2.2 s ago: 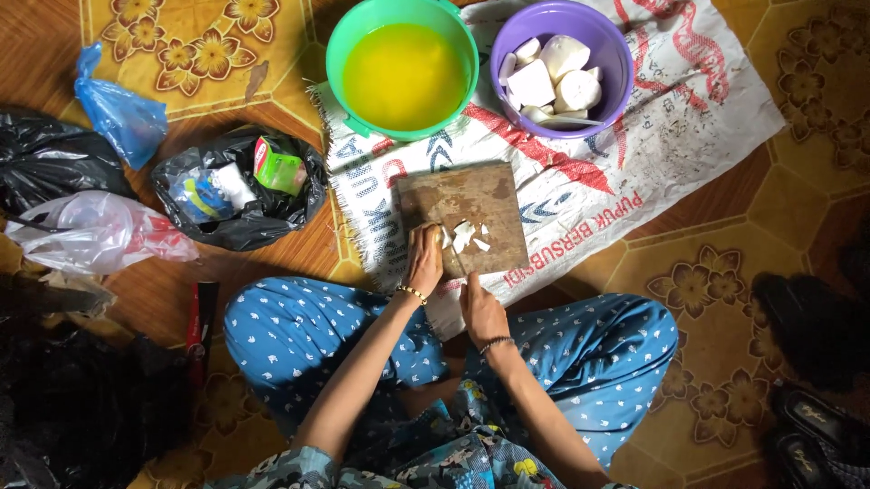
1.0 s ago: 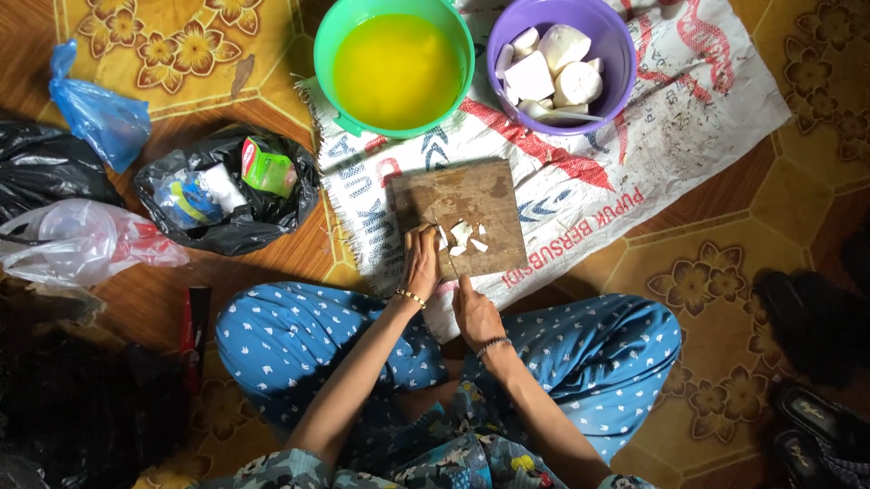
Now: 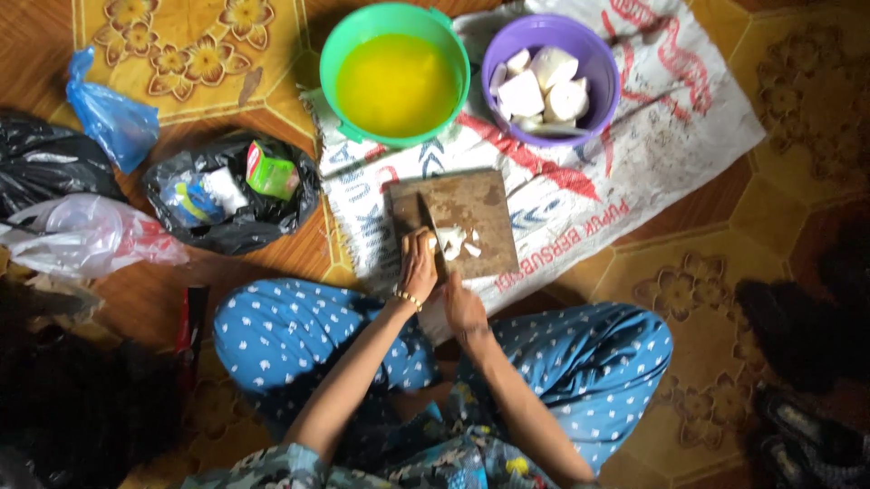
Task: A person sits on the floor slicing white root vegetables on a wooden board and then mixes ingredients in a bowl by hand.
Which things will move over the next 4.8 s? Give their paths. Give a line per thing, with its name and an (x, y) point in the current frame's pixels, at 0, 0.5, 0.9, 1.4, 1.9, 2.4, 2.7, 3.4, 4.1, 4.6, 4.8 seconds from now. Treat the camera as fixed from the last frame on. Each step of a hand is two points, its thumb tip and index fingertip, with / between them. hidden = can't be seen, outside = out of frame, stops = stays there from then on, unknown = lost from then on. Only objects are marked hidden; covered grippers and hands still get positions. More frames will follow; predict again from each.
kitchen knife: (434, 238) (465, 260) (454, 263) (452, 265) (440, 244) (435, 231) (455, 258) (449, 263) (442, 240) (448, 261) (444, 259)
right hand: (450, 292)/(455, 280) (467, 291)/(471, 291) (459, 297)/(462, 293) (453, 298)/(457, 290) (448, 289)/(452, 280) (449, 282)/(454, 265) (458, 290)/(462, 285) (450, 298)/(454, 289) (453, 289)/(460, 281) (454, 301)/(457, 295) (452, 298)/(454, 292)

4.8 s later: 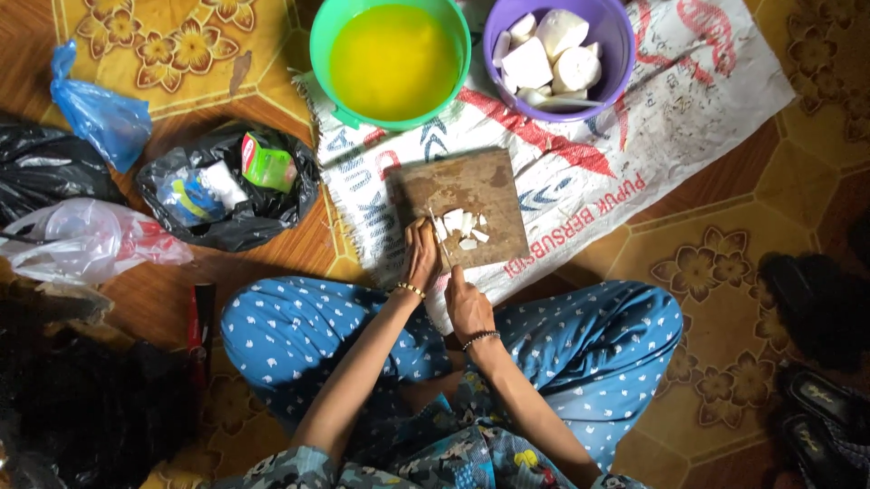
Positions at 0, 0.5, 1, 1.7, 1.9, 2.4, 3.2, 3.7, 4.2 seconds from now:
kitchen knife: (442, 244) (440, 240) (442, 247) (429, 228) (432, 217) (448, 250) (445, 246) (431, 216) (474, 224)
right hand: (450, 283)/(453, 277) (445, 279)/(449, 270) (448, 285)/(452, 271) (445, 273)/(449, 261) (446, 269)/(451, 255) (455, 278)/(456, 276) (448, 279)/(450, 275) (445, 269)/(448, 249) (477, 270)/(484, 271)

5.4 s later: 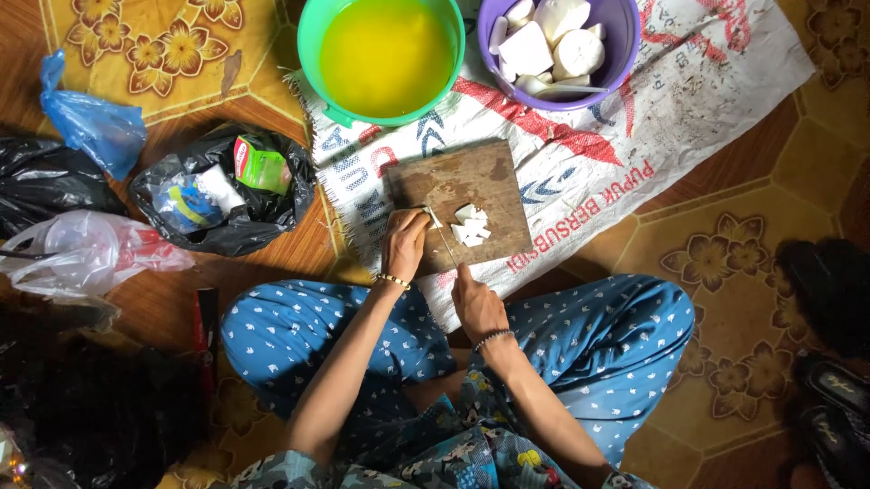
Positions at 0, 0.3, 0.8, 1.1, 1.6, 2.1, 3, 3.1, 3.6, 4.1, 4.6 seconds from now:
kitchen knife: (447, 247) (438, 235) (448, 240) (436, 233) (439, 247) (434, 220) (442, 249) (436, 238) (449, 247) (441, 247) (434, 225)
peeled white root vegetable chunk: (428, 217) (427, 222) (426, 221) (421, 224) (422, 222) (426, 228) (428, 235) stops
left hand: (424, 226)/(432, 222) (425, 226)/(431, 223) (424, 228)/(430, 223) (421, 227)/(428, 226) (421, 230)/(428, 227) (426, 236)/(431, 233) stops
right hand: (457, 286)/(459, 281) (448, 272)/(450, 266) (451, 274)/(454, 272) (449, 279)/(454, 273) (447, 282)/(450, 278) (453, 272)/(458, 272) (456, 287)/(458, 282) (454, 282)/(457, 274) (456, 280)/(461, 272) (452, 285)/(456, 278) (451, 273)/(457, 270)

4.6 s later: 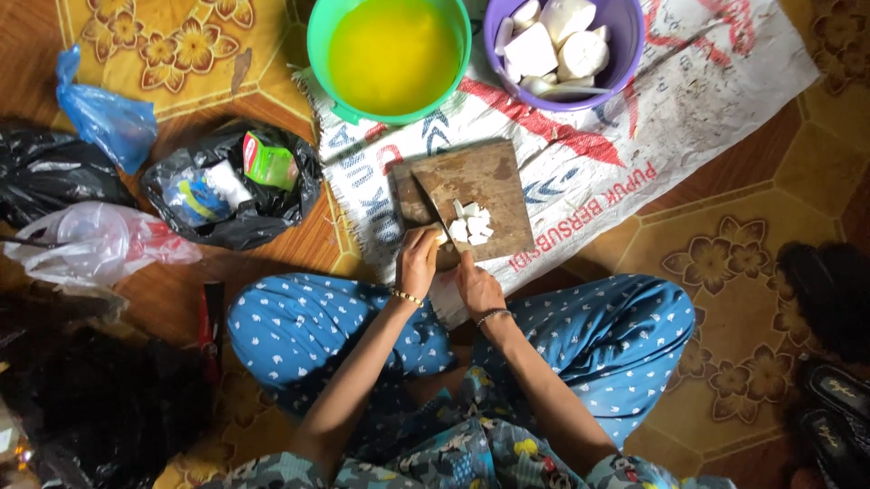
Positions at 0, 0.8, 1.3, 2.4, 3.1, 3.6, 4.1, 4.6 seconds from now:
kitchen knife: (442, 221) (445, 240) (442, 223) (441, 223) (443, 242) (431, 220) (444, 245) (438, 225)

